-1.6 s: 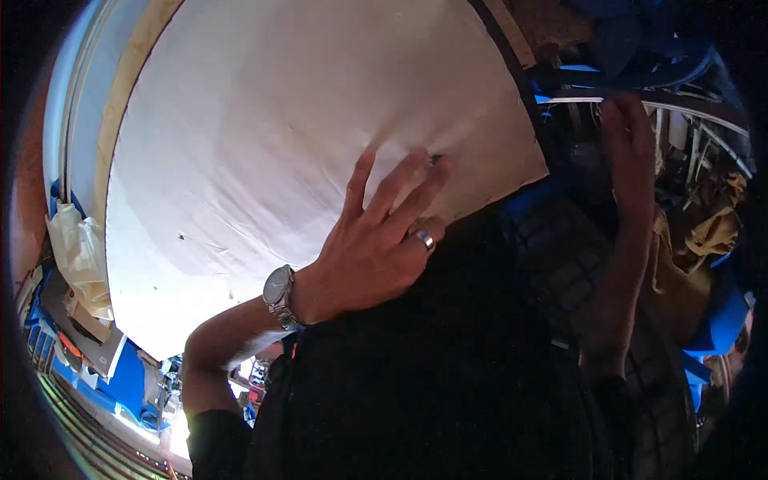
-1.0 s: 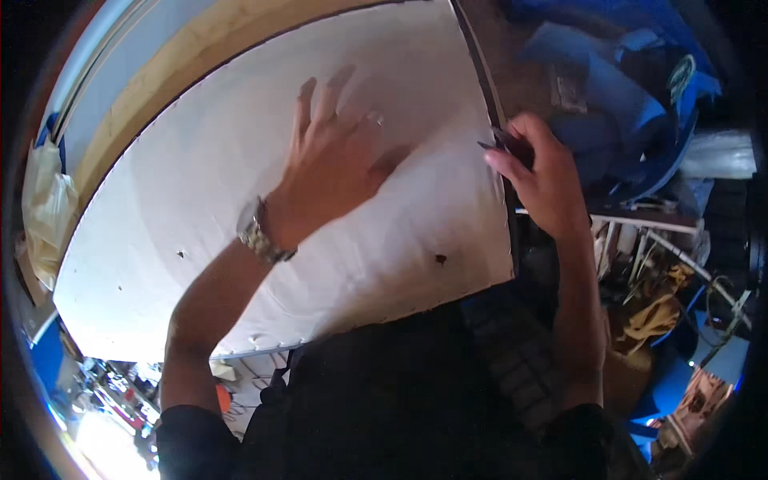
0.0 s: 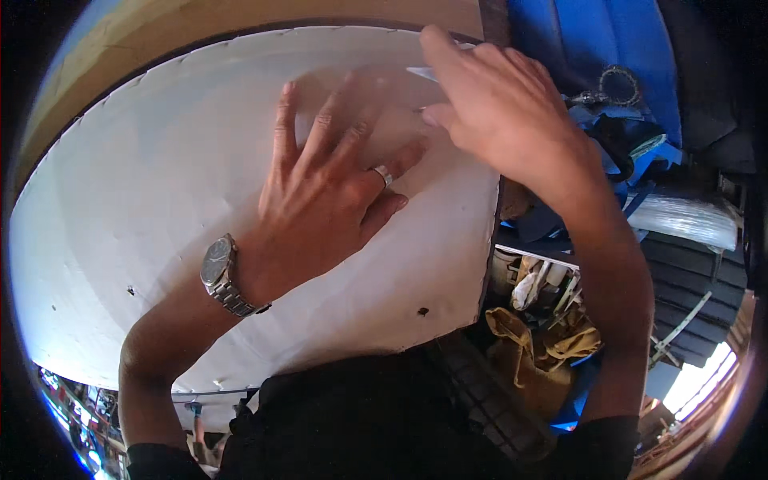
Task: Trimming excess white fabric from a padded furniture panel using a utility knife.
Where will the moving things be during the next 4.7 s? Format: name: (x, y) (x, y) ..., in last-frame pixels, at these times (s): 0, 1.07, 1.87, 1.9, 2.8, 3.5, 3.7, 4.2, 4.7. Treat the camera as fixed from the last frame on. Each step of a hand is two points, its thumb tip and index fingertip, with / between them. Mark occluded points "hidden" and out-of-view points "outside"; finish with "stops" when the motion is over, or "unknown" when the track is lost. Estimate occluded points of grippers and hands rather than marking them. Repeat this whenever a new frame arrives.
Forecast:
large black-handled scissors: (522, 91) (528, 88) (538, 75) (536, 73) (548, 79) (470, 208) (451, 217) (500, 174) (543, 103)
left hand: (393, 198)/(423, 146) (374, 198)/(407, 117) (384, 194)/(408, 138) (383, 195)/(407, 140) (388, 180)/(413, 130) (379, 144)/(391, 126) (377, 140)/(389, 123) (377, 143)/(387, 125) (356, 154)/(380, 133)
right hand: (439, 99)/(438, 42) (451, 102)/(464, 63) (440, 83)/(430, 29) (437, 81)/(427, 26) (456, 87)/(453, 46) (426, 114)/(463, 100) (429, 112)/(465, 108) (434, 108)/(457, 97) (445, 95)/(439, 75)

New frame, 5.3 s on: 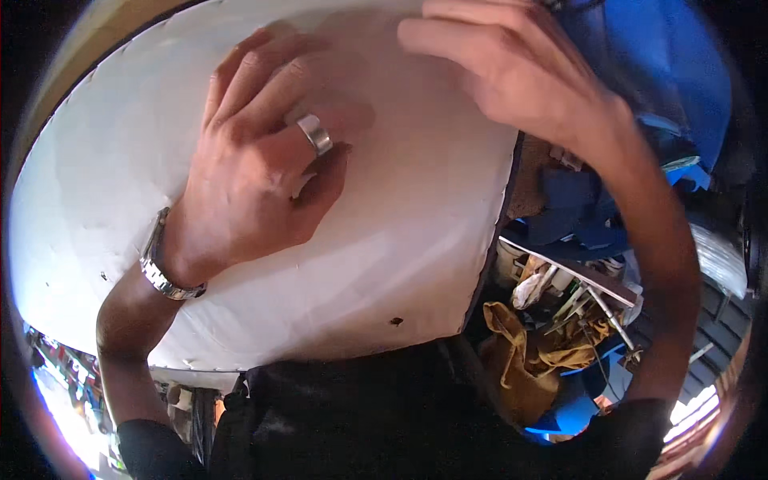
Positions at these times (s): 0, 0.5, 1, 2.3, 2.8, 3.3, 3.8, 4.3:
large black-handled scissors: hidden hidden hidden (549, 106) (526, 130) (538, 118) (523, 115) (506, 155)
left hand: (305, 148)/(338, 124) (313, 140)/(336, 114) (376, 82)/(391, 73) (367, 64)/(392, 57) (369, 32)/(385, 27) (407, 65)/(411, 55) (402, 68)/(427, 68) (398, 49)/(417, 51)
right hand: (428, 55)/(407, 43) (448, 52)/(423, 52) (486, 67)/(485, 51) (445, 88)/(460, 69) (429, 84)/(460, 64) (437, 77)/(455, 53) (413, 74)/(426, 55) (415, 93)/(453, 83)

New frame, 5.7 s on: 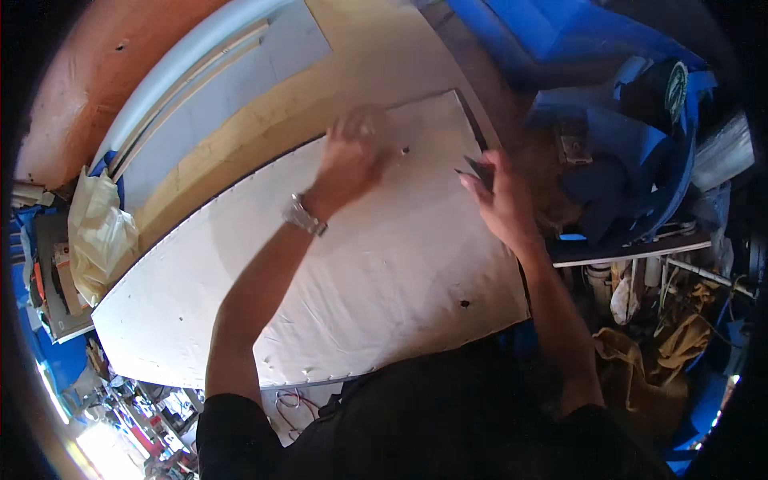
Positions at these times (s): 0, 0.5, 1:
large black-handled scissors: (485, 178) (595, 244) (480, 294)
left hand: (389, 152)/(384, 121) (379, 151)/(371, 128) (422, 318)/(429, 286)
right hand: (462, 177)/(482, 161) (588, 232)/(585, 224) (457, 217)/(449, 214)

